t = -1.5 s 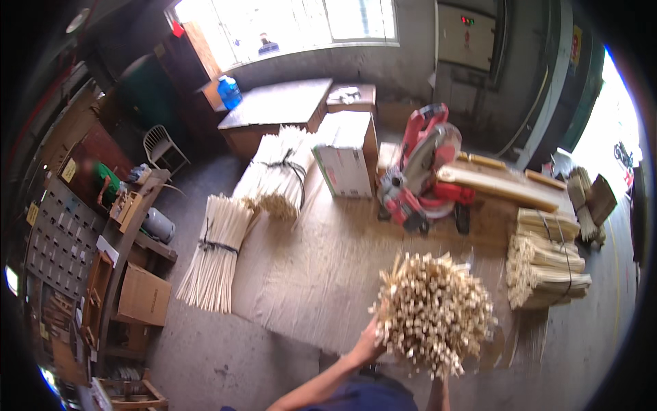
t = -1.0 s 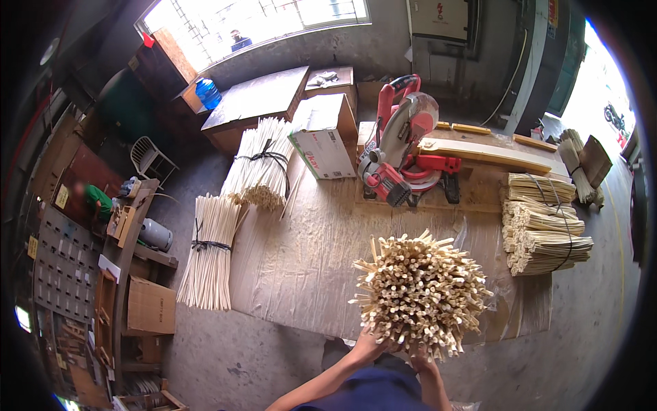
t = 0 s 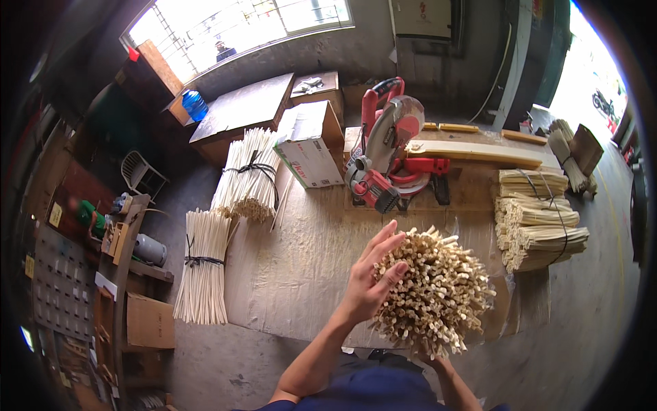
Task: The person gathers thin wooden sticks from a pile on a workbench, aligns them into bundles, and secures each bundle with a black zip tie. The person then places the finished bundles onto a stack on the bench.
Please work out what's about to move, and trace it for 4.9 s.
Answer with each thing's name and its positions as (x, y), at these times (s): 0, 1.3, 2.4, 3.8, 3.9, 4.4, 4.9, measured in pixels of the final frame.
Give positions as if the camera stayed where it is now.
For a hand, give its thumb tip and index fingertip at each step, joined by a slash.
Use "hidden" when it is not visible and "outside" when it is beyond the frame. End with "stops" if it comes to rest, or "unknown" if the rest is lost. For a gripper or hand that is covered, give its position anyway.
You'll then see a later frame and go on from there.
bundle of thin wooden sticks: (429, 292) (439, 250) (451, 255) (424, 273) (409, 278) (412, 279) (410, 269)
black tie strap: hidden (421, 301) (423, 304) (405, 311) (405, 308) (419, 281) (419, 267)
left hand: (400, 270)/(399, 224) (488, 284)/(488, 237) (386, 197)/(389, 179) (435, 243)/(425, 238) (440, 257)/(429, 241) (397, 312)/(400, 305) (397, 286)/(366, 283)
right hand: (422, 335)/(419, 324) (427, 309)/(422, 304) (421, 313)/(423, 310) (432, 314)/(423, 315) (420, 315)/(413, 315) (414, 310)/(409, 323) (413, 280)/(417, 282)

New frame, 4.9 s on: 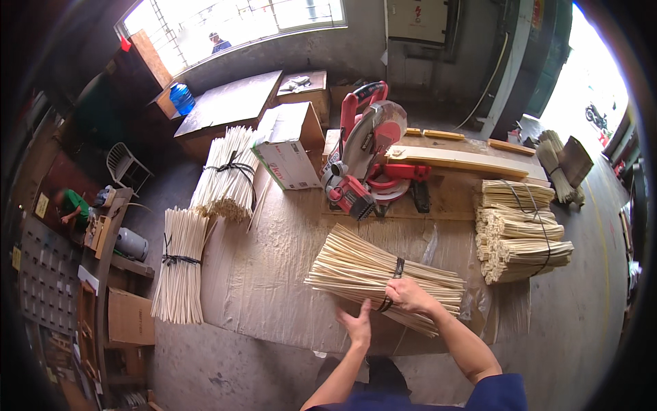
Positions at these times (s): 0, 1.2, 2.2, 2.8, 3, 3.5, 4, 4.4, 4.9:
bundle of thin wooden sticks: (386, 279) (369, 309) (369, 307) (368, 306) (368, 304) (366, 305) stops
black tie strap: (395, 277) (377, 317) (369, 316) (369, 320) (375, 306) (366, 317) (369, 316) (361, 324) (358, 323)
left hand: (371, 296)/(340, 292) (377, 314)/(378, 306) (344, 301)/(349, 308) (365, 299)/(368, 305) (371, 305)/(374, 309) (363, 305)/(365, 303) (364, 311)/(355, 313) (356, 321)/(346, 319) (354, 331)/(351, 330)
right hand: (388, 291)/(392, 292) (383, 310)/(382, 313) (387, 303)/(384, 318) (372, 325)/(369, 332) (376, 316)/(374, 322) (365, 313)/(356, 308) (375, 299)/(366, 307) stops

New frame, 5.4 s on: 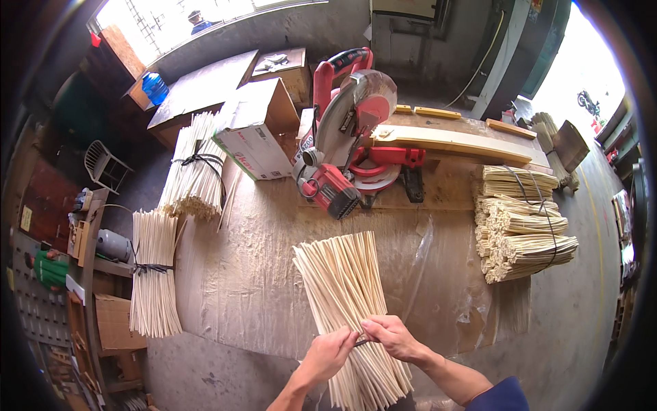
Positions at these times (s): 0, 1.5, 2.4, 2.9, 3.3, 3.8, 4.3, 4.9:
bundle of thin wooden sticks: (351, 319) (326, 321) stops
black tie strap: (360, 341) (329, 333) (339, 331) (337, 328) (331, 329) (342, 325) (334, 330) (334, 331)
left hand: (353, 333)/(347, 342) (311, 330)/(307, 320) (335, 322)/(335, 319) (338, 325)/(340, 321) (329, 314)/(332, 318) (337, 329)/(330, 325) (336, 327)/(328, 323) (330, 335)/(334, 326)
right hand: (363, 322)/(369, 338) (366, 302)/(356, 316) (357, 323)/(355, 323) (341, 334)/(338, 324) (340, 329)/(338, 321) (344, 316)/(345, 315) (342, 330)/(338, 322) (342, 327)/(341, 324)

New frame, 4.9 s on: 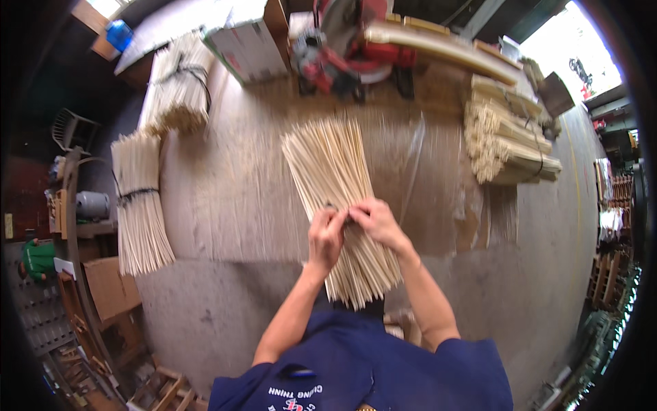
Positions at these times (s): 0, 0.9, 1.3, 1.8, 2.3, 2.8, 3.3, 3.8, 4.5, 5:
left hand: (341, 221)/(346, 209) (333, 228)/(332, 224) (332, 222)/(330, 218) (345, 218)/(343, 212) (355, 197)/(356, 193) (327, 213)/(329, 212) (314, 204)/(316, 206) (330, 199)/(335, 199) (319, 209)/(318, 207) (343, 208)/(343, 203)
right hand: (352, 212)/(349, 210) (362, 213)/(367, 213) (369, 214)/(375, 214) (357, 233)/(368, 241) (362, 226)/(361, 229) (362, 190)/(358, 202) (374, 182)/(375, 195) (337, 223)/(338, 206) (363, 188)/(360, 196) (352, 198)/(346, 195)

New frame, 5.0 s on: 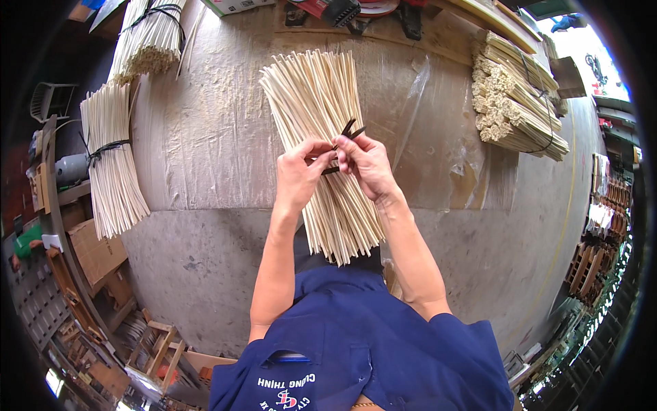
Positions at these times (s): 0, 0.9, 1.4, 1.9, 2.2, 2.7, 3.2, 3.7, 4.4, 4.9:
black tie strap: (334, 161) (318, 166) (324, 157) (321, 166) (320, 165) (318, 166) (328, 165) (341, 160) (334, 161) (316, 157)
left hand: (328, 153)/(329, 147) (317, 153)/(317, 147) (328, 162)/(309, 141) (317, 158)/(310, 161) (316, 159)/(317, 154) (315, 161)/(314, 158) (315, 170)/(313, 165) (331, 170)/(328, 160) (307, 161)/(271, 136) (296, 136)/(295, 130)
right hand: (340, 141)/(333, 138) (327, 166)/(322, 154) (329, 150)/(329, 148) (321, 165)/(311, 155) (316, 160)/(315, 152) (322, 157)/(324, 153) (341, 156)/(351, 155) (340, 169)/(347, 180) (348, 159)/(349, 167) (353, 119)/(350, 129)

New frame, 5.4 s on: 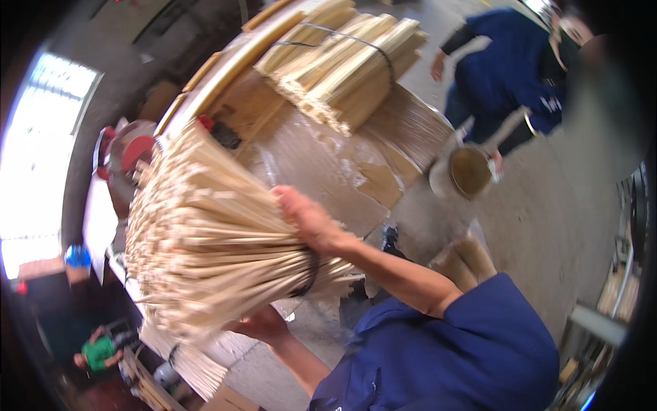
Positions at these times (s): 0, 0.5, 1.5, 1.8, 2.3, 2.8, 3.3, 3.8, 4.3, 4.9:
bundle of thin wooden sticks: (226, 236) (311, 236) (276, 201) (271, 196) (277, 213) (339, 217) (345, 207) (364, 206) (389, 158) (384, 135)
black tie strap: (310, 269) (328, 265) (382, 251) (345, 215) (379, 179) (343, 249) (330, 230) (350, 232) (373, 177) (380, 147)
left hand: (243, 313)/(215, 297) (234, 279)/(231, 245) (227, 141)/(232, 129) (197, 162)/(203, 140) (243, 254)/(239, 244) (355, 215)/(332, 177) (261, 267)/(276, 254) (283, 291)/(286, 278) (292, 232)/(297, 224) (305, 184)/(314, 179)
right hand: (282, 193)/(269, 198) (300, 136)/(275, 147) (284, 236)/(346, 154) (316, 129)/(315, 120) (342, 161)/(316, 157) (398, 194)/(380, 194) (371, 133)/(365, 145) (396, 122)/(382, 145) (443, 90)/(425, 111) (428, 73)/(421, 90)

